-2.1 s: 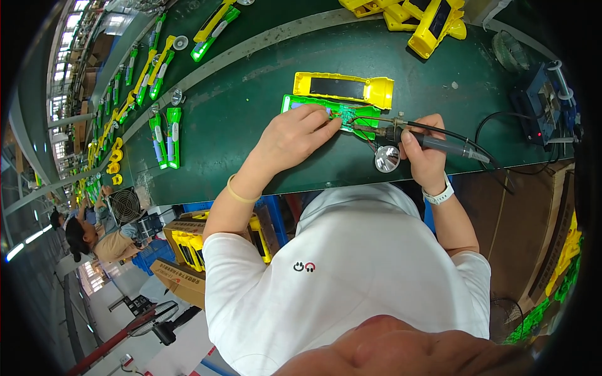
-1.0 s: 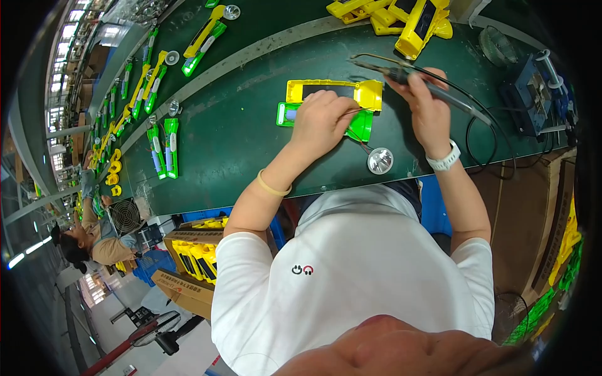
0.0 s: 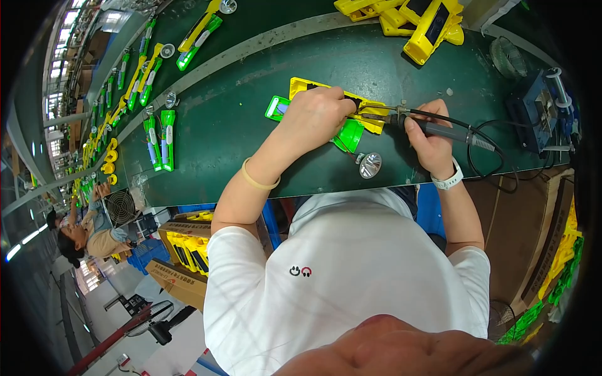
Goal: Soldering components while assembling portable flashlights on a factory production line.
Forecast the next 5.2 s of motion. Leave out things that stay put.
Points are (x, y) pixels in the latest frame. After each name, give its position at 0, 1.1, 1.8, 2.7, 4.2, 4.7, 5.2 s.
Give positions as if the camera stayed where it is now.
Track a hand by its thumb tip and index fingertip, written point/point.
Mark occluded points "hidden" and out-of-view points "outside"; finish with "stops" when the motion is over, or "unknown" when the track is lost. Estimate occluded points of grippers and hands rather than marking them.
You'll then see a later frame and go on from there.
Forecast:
soldering iron with solder feeder: (433, 128) (427, 106) (404, 107) (427, 105) (461, 47) (461, 97) (465, 101)
yellow solar panel cover: (432, 29) (432, 29) (432, 29) (432, 29) (324, 55) (329, 62) (358, 89)
left hand: (342, 117)/(345, 113) (347, 114)/(349, 108) (307, 95)/(307, 90) (311, 90)/(312, 88) (313, 40)/(324, 25) (317, 62)/(331, 44) (337, 90)/(344, 78)
right hand: (405, 123)/(418, 120) (412, 97)/(418, 92) (385, 102)/(398, 97) (421, 97)/(427, 95) (463, 43)/(450, 31) (463, 100)/(457, 78) (465, 101)/(461, 81)

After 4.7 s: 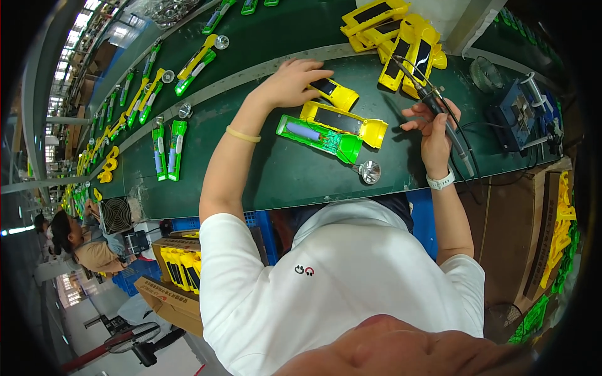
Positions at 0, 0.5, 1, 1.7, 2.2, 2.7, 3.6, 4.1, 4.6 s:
soldering iron with solder feeder: (440, 113) (443, 116) (412, 120) (419, 114) (412, 104) (405, 98) (399, 107) (409, 105) (419, 146)
green flashlight body with reflector: (320, 138) (320, 138) (320, 138) (332, 159) (327, 157) (321, 122) (250, 41) stops
yellow solar panel cover: (342, 123) (342, 123) (342, 123) (342, 123) (336, 122) (316, 103) (248, 33) stops
yellow solar panel cover: (327, 88) (351, 110) (357, 106) (331, 97) (331, 97) (345, 68) (338, 79) (337, 108) (342, 107)
green flashlight body with reflector: hidden hidden hidden hidden hidden hidden (230, 6) (331, 130) (338, 126)
left hand: (315, 90)/(328, 74) (332, 114)/(339, 103) (328, 117)/(338, 105) (311, 156)/(315, 144) (305, 118)/(312, 111) (287, 134)/(287, 112) (231, 21)/(221, 20) (304, 142)/(303, 115) (334, 143)/(335, 137)
right hand: (441, 114)/(436, 98) (443, 115)/(439, 100) (409, 115)/(405, 103) (419, 110)/(413, 98) (404, 96)/(401, 88) (408, 98)/(404, 88) (396, 109)/(393, 99) (409, 99)/(399, 93) (407, 139)/(414, 137)

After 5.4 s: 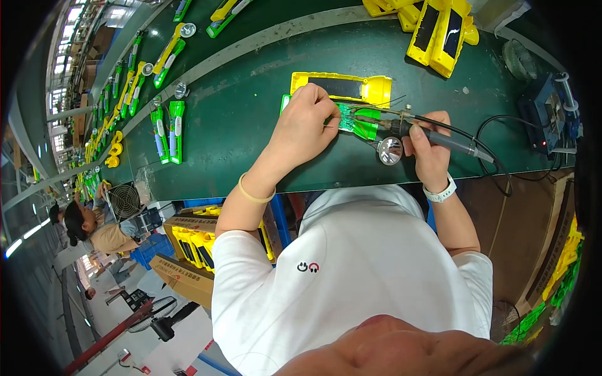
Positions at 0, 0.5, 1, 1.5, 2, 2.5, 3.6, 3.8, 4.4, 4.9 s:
soldering iron with solder feeder: (431, 136) (435, 135) (435, 139) (432, 137) (474, 128) (445, 76) (445, 112) (442, 107) (450, 100) (439, 98)
yellow solar panel cover: (340, 87) (340, 87) (340, 87) (340, 87) (340, 87) (340, 87) (350, 92) (350, 92) (348, 92) (352, 97)
left hand: (333, 122)/(334, 116) (311, 130)/(301, 132) (328, 128)/(338, 123) (327, 129)/(342, 123) (380, 110)/(383, 98) (369, 101)/(370, 95) (357, 103)/(356, 102) (357, 103)/(357, 100) (355, 101)/(354, 97) (360, 106)/(358, 104)
right hand: (411, 130)/(422, 123) (421, 129)/(430, 124) (415, 133)/(426, 128) (407, 131)/(419, 127) (470, 117)/(471, 113) (429, 66)/(431, 58) (422, 109)/(432, 103) (419, 106)/(429, 100) (437, 94)/(442, 85) (421, 89)/(426, 84)

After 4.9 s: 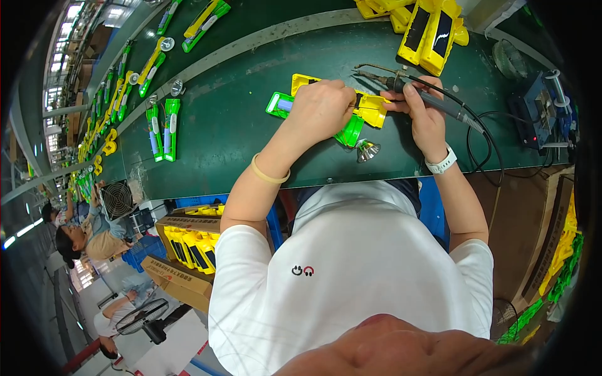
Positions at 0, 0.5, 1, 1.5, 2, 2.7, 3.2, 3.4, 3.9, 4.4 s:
soldering iron with solder feeder: (426, 98) (426, 99) (416, 104) (386, 106) (398, 106) (481, 98) (481, 93) (483, 96) (477, 54) (441, 62)
yellow solar panel cover: (340, 98) (343, 99) (342, 99) (340, 98) (340, 98) (340, 98) (340, 98) (345, 101) (326, 105) (259, 1)
green flashlight body with reflector: (320, 118) (319, 118) (319, 118) (319, 118) (319, 118) (319, 118) (319, 118) (319, 118) (318, 118) (251, 17)
yellow solar panel cover: (417, 29) (417, 29) (417, 29) (417, 29) (417, 29) (417, 29) (417, 29) (417, 29) (417, 29) (370, 48)
yellow solar panel cover: (441, 35) (441, 35) (441, 35) (441, 35) (441, 35) (452, 38) (456, 39) (457, 38) (456, 20) (467, 43)
left hand: (348, 106)/(347, 104) (351, 109)/(346, 102) (305, 98)/(306, 93) (307, 94)/(308, 91) (306, 93)/(306, 91) (352, 58)/(341, 49) (325, 48)/(322, 34) (314, 87)/(315, 76) (296, 121)/(299, 96) (250, 0)/outside
right hand: (409, 89)/(413, 84) (410, 91)/(414, 85) (392, 99)/(404, 90) (362, 104)/(376, 100) (379, 102)/(391, 97) (480, 92)/(483, 80) (479, 90)/(483, 80) (479, 89)/(484, 80) (475, 48)/(477, 39) (440, 66)/(434, 49)

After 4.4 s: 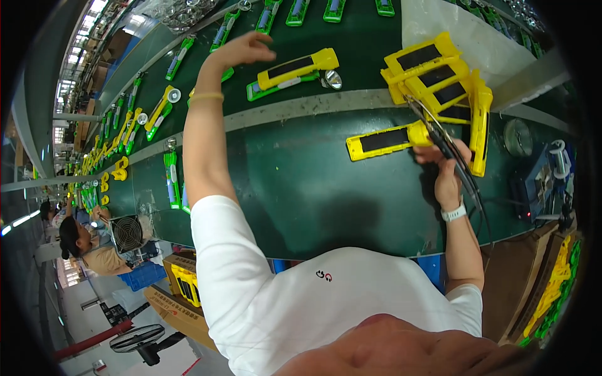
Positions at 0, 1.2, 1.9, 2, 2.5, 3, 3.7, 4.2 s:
soldering iron with solder feeder: (451, 155) (477, 198) (430, 207) (431, 209) stops
yellow solar panel cover: (388, 141) (358, 173) stops
left hand: (272, 59)/(269, 43) (301, 201)/(304, 171) (349, 202)/(349, 196) (348, 203)/(349, 200) (345, 199)/(346, 195) unknown
right hand: (449, 163)/(447, 138) (479, 196)/(474, 182) (414, 202)/(425, 193) (414, 206)/(424, 197) (401, 211)/(412, 204) (409, 205)/(417, 199) stops

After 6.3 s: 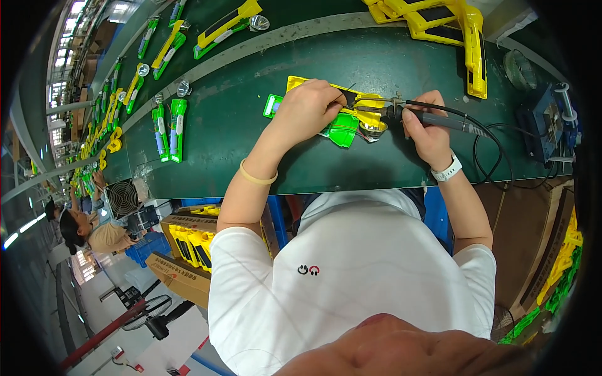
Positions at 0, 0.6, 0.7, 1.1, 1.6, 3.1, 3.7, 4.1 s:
soldering iron with solder feeder: (428, 118) (439, 111) (434, 103) (431, 98) (436, 103) (388, 104) (488, 116) (514, 102)
yellow solar panel cover: (475, 54) (475, 54) (475, 54) (475, 54) (475, 54) (475, 54) (458, 45) (442, 72)
left hand: (337, 107)/(339, 105) (340, 104)/(341, 102) (341, 104)/(340, 102) (349, 108)/(349, 107) (323, 111)/(319, 101) (308, 95)/(308, 95) stops
right hand: (404, 115)/(415, 109) (422, 104)/(430, 99) (417, 96)/(423, 88) (412, 90)/(416, 84) (413, 96)/(422, 89) (359, 102)/(374, 96) (481, 105)/(482, 98) (516, 97)/(515, 86)

